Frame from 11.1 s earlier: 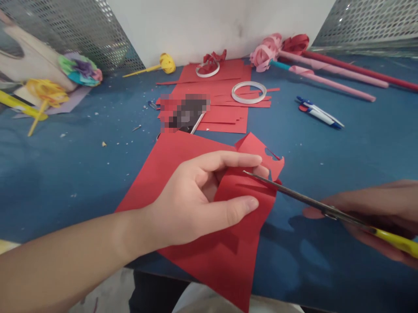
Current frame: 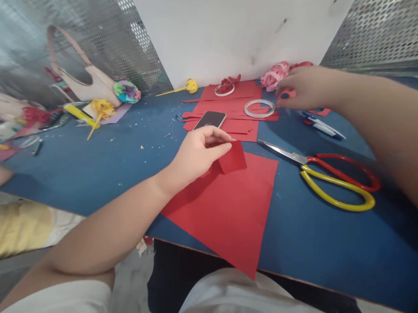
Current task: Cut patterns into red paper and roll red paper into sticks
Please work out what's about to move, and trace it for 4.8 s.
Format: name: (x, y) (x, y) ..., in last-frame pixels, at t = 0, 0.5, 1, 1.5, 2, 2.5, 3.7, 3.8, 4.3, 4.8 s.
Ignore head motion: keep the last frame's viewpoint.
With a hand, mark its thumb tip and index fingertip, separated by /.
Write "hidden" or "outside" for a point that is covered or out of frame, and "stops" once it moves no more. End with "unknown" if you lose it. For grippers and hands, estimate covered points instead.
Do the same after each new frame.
large red paper sheet: (225, 204) (225, 204) (225, 204) (223, 191) (219, 189) (228, 178) (229, 193) (229, 193) (223, 183) (222, 180)
small red paper piece: (233, 157) (242, 123) (252, 108) (267, 119) stops
left hand: (234, 145)/(230, 143) (236, 129)/(234, 121) (245, 115)/(249, 110) (236, 278)/(238, 231) (223, 246)/(227, 229) (197, 224)/(205, 220) (221, 232)/(222, 215) (222, 233)/(222, 213) (224, 226)/(225, 220) (222, 218)/(223, 224)
right hand: (278, 106)/(279, 98) (268, 101)/(271, 104) (266, 114)/(267, 114) (253, 114)/(256, 111) (240, 271)/(243, 264) (289, 207)/(284, 207) (244, 225)/(235, 215) (244, 225)/(237, 214) (244, 220)/(244, 224) unknown

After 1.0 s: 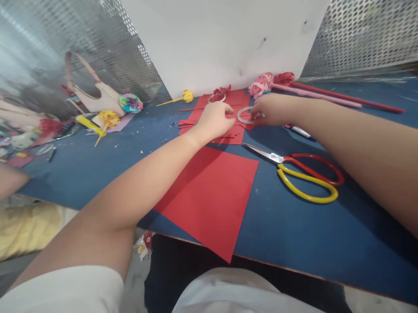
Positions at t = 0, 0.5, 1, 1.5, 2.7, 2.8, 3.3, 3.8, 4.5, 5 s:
large red paper sheet: (212, 193) (208, 188) (205, 186) (213, 176) (214, 189) (214, 189) (209, 180) (209, 178) stops
small red paper piece: (236, 115) (251, 124) stops
left hand: (232, 121)/(235, 116) (216, 264)/(221, 224) (206, 236)/(210, 222) (185, 218)/(192, 214) (206, 225)/(208, 210) (207, 225)/(208, 208) (207, 218)/(210, 215) (207, 212)/(208, 217) (206, 211)/(212, 213) (208, 215)/(209, 214)
right hand: (251, 119)/(254, 120) (236, 121)/(241, 117) (219, 257)/(223, 252) (264, 201)/(262, 202) (224, 217)/(217, 209) (224, 217)/(219, 208) (225, 213)/(226, 217) unknown

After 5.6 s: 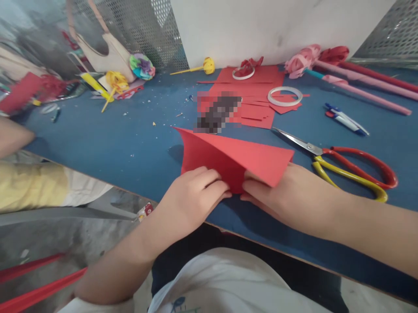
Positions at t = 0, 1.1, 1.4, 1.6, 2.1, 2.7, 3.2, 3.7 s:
large red paper sheet: (230, 159) (241, 150) (239, 150) (238, 150) (250, 120) (256, 127) (249, 135) (240, 127)
left hand: (229, 192)/(226, 192) (216, 183)/(212, 191) (216, 189)/(216, 189) (220, 184)/(229, 183) (248, 153)/(255, 150) (241, 168)/(241, 164) (218, 147)/(222, 150) (242, 176)/(237, 163)

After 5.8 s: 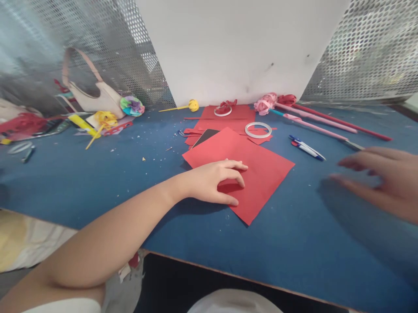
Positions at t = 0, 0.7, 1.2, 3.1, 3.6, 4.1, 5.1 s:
large red paper sheet: (243, 167) (243, 162) (241, 157) (244, 169) (230, 165) (238, 157) (239, 159)
left hand: (237, 206)/(243, 191) (239, 198)/(242, 189) (239, 201)/(241, 205) (247, 208)/(244, 210) (246, 200)/(244, 202) (238, 187)/(238, 190) (263, 217)/(253, 207)
right hand: (336, 173)/(340, 170) (246, 224)/(250, 227) (249, 200)/(247, 204) (393, 139)/(398, 138) unknown

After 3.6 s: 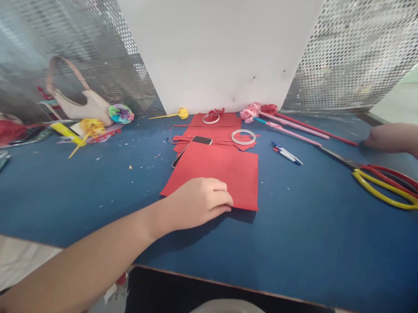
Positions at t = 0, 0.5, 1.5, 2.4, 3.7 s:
large red paper sheet: (216, 172) (224, 164) (224, 166) (226, 166) (222, 165)
left hand: (230, 206)/(229, 208) (224, 194)/(224, 197) (246, 222)/(239, 213) (240, 215)/(239, 217) (238, 215)/(236, 214)

